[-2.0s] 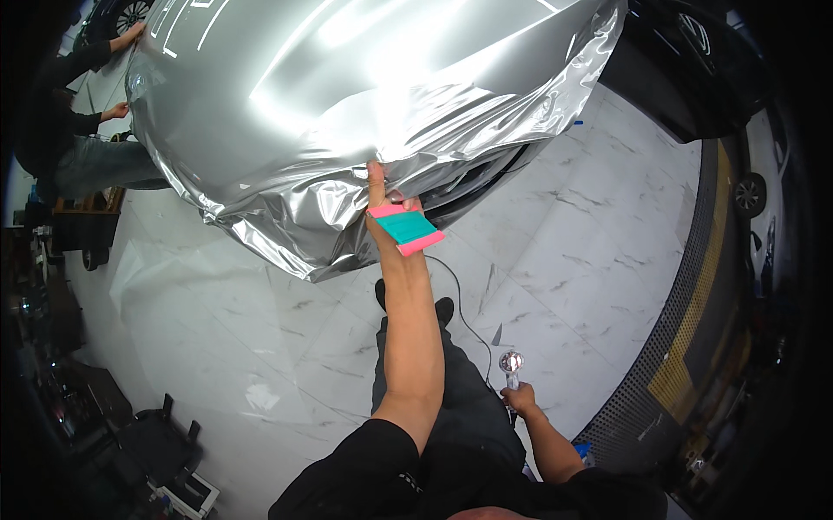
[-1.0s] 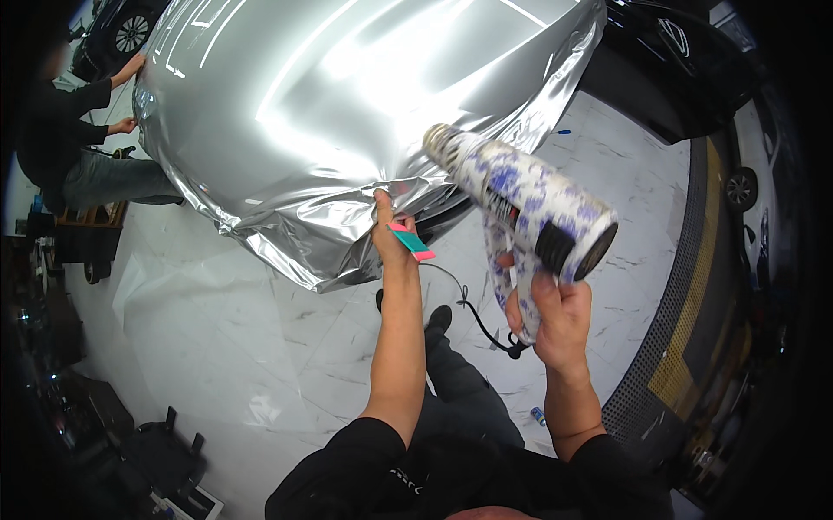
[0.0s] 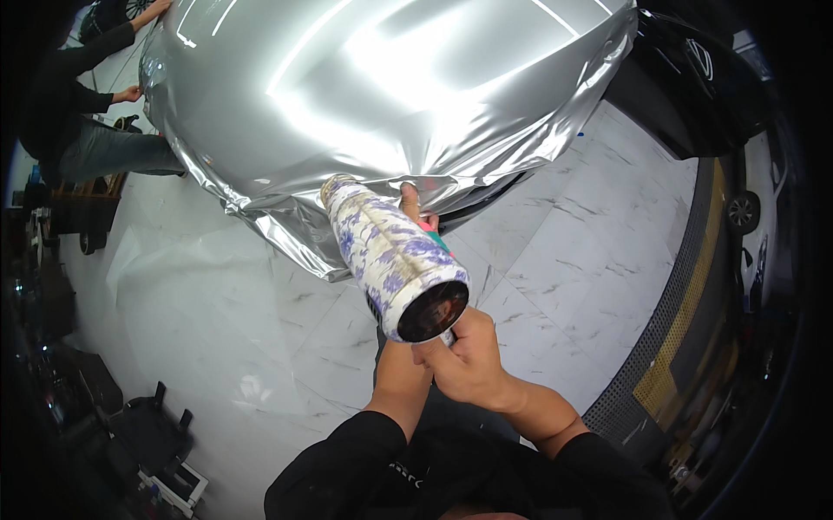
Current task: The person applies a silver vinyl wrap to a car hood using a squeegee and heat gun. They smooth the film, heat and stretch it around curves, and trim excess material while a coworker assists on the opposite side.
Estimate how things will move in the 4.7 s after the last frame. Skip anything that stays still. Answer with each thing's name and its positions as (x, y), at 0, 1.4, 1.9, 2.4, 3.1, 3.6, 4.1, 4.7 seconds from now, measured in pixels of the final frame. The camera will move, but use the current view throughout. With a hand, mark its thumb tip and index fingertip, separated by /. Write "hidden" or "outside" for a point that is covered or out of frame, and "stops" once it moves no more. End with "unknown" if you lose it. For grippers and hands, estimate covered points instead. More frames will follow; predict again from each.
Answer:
pink and teal squeegee: (436, 239) hidden (442, 275) (443, 270) (439, 273) (433, 274) (437, 265) (449, 246)
white and purple patterned heat gun: (393, 263) (475, 272) (530, 261) (515, 310) (442, 313) (466, 269) stops
silver vinyl wrap sheet: (377, 114) (391, 122) (393, 122) (397, 124) (397, 141) (406, 135) (408, 132) (397, 132)
left hand: (395, 193)/(415, 199) (409, 216)/(432, 223) (416, 211)/(428, 233) (412, 210)/(430, 233) (403, 214)/(432, 224) (398, 215)/(426, 222) (400, 213)/(424, 227) (400, 207)/(423, 225)
right hand: (414, 327)/(420, 316) (492, 342)/(492, 340) (542, 325)/(528, 310) (503, 330)/(506, 331) (436, 326)/(441, 323) (506, 177)/(496, 181) (497, 171)/(493, 177) (492, 170)/(491, 181)

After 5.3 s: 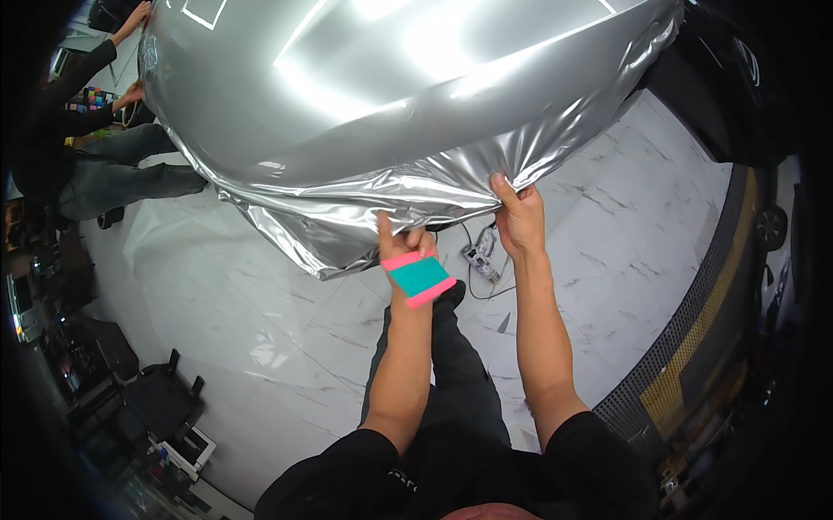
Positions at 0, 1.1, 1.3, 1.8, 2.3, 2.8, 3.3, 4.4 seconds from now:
pink and teal squeegee: (419, 277) (389, 281) (392, 276) (401, 272) (414, 254) (428, 246) (426, 248) (420, 250)
left hand: (368, 213)/(398, 211) (371, 204)/(384, 208) (372, 201)/(381, 212) (365, 199)/(393, 209) (370, 198)/(394, 218) (373, 198)/(401, 213) (374, 197)/(402, 209) (392, 193)/(403, 201)

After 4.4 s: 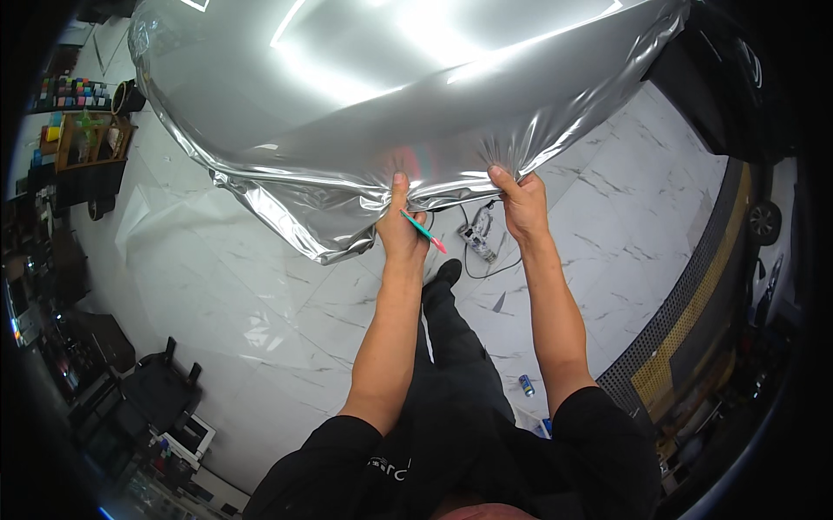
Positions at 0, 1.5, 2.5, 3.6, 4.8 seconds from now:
pink and teal squeegee: (424, 231) (465, 309) (513, 220) (629, 19) (660, 51)
silver vinyl wrap sheet: (384, 94) (380, 15) stops
left hand: (396, 173)/(406, 181) (434, 266)/(444, 276) (322, 305)/(324, 308) (380, 294)/(385, 304) (388, 298)/(391, 307)
right hand: (494, 170)/(494, 162) (470, 333)/(469, 320) (513, 228)/(513, 225) (631, 16)/(631, 22) (658, 42)/(653, 50)

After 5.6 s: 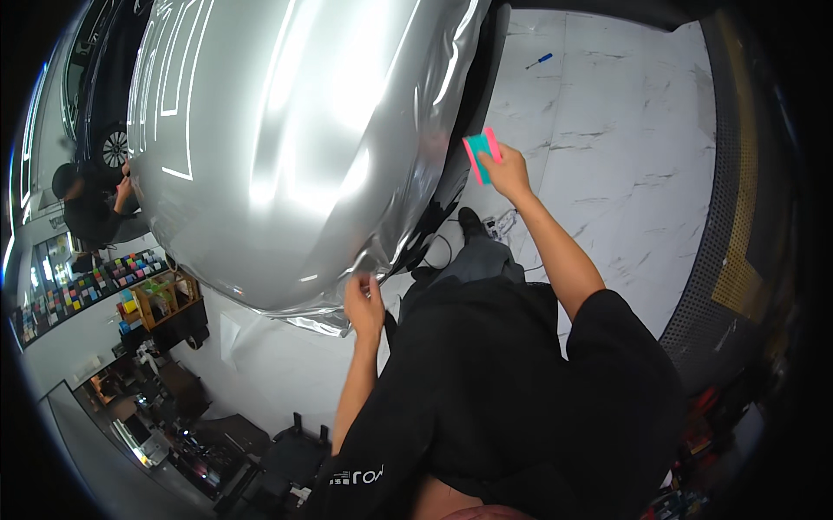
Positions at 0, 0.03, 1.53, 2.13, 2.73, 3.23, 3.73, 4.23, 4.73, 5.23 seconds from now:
pink and teal squeegee: (483, 156) (488, 168) (531, 272) (540, 266) (395, 139) (370, 266) (398, 157) (356, 230) (384, 205) (400, 202)
left hand: (376, 290)/(370, 291) (372, 266)/(362, 262) (404, 145)/(361, 103) (309, 203)/(288, 187) (399, 387)/(398, 389) (395, 377)/(401, 377) (392, 368)/(396, 367) (397, 358)/(401, 358) (405, 335)/(407, 331) (411, 259)/(421, 245)
right hand: (478, 151)/(480, 144) (486, 165)/(488, 159) (530, 270)/(531, 272) (539, 264)/(540, 265) (405, 144)/(398, 129) (387, 259)/(369, 254) (400, 158)/(400, 146) (364, 233)/(347, 226) (395, 204)/(373, 204) (407, 203)/(384, 202)

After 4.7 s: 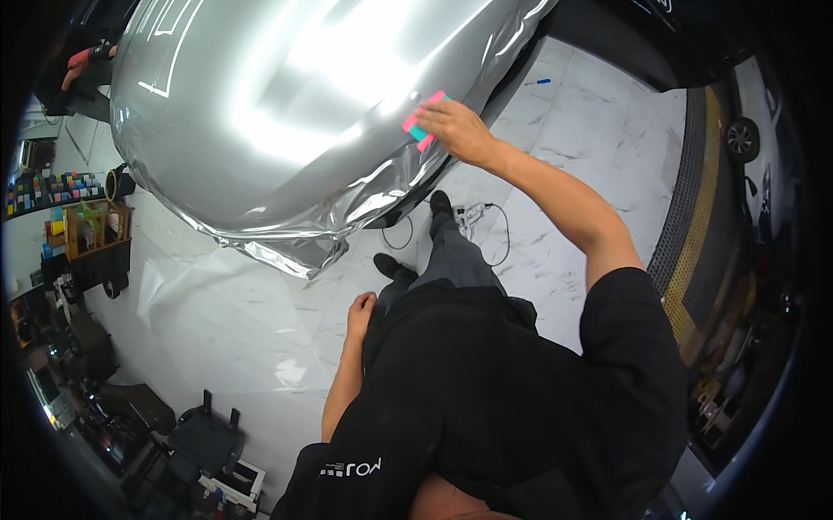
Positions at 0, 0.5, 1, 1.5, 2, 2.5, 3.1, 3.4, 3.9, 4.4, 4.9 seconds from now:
pink and teal squeegee: (427, 121) (446, 122) (467, 145) (362, 148) (371, 157) (357, 196) (323, 214) (371, 138) (357, 162) (350, 167) (410, 206)
silver vinyl wrap sheet: (306, 117) (306, 117) (306, 117) (306, 117) (306, 117) (306, 117) (306, 117) (306, 117) (306, 117) (306, 117) (285, 163)
left hand: (372, 294)/(372, 293) (423, 193)/(427, 188) (416, 200)/(426, 192) (427, 358)/(432, 358) (388, 319)/(391, 318) (340, 347)/(344, 346) (334, 349)/(338, 348) (334, 356)/(339, 355) (336, 347)/(341, 349) (338, 331)/(342, 328) (350, 226)/(351, 215)
right hand: (437, 124)/(416, 116) (450, 126)/(431, 117) (469, 146)/(452, 138) (378, 149)/(367, 138) (383, 157)/(373, 145) (371, 198)/(357, 186) (339, 214)/(322, 205) (374, 150)/(361, 136) (365, 173)/(350, 161) (363, 180)/(343, 167) (422, 210)/(404, 199)

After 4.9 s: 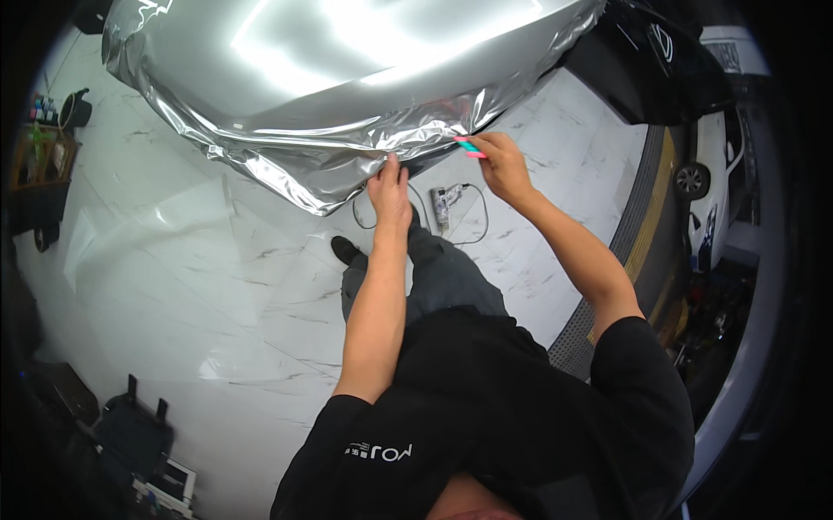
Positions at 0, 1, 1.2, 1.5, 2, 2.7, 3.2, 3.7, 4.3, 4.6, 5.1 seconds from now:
pink and teal squeegee: (472, 147) (425, 85) (414, 136) (410, 96) (407, 61) (307, 137) (280, 154) (288, 155) (320, 106) (258, 165) (239, 163)
silver vinyl wrap sheet: (338, 71) (370, 74) (368, 72) (370, 69) (337, 74) (337, 74) (337, 74) (292, 81) (265, 90) (265, 91) (264, 82)
left hand: (391, 160)/(384, 152) (395, 130)/(384, 124) (397, 131)/(386, 127) (397, 131)/(387, 125) (374, 236)/(385, 227) (320, 257)/(329, 252) (277, 213)/(278, 207) (259, 159)/(263, 151) (276, 158)/(275, 151) stops
right hand: (483, 154)/(471, 138) (437, 91)/(425, 80) (431, 132)/(419, 123) (428, 105)/(413, 93) (393, 65)/(405, 60) (332, 135)/(321, 123) (293, 164)/(283, 146) (298, 168)/(288, 151) (330, 123)/(323, 101) (265, 176)/(257, 160) (252, 171)/(247, 155)

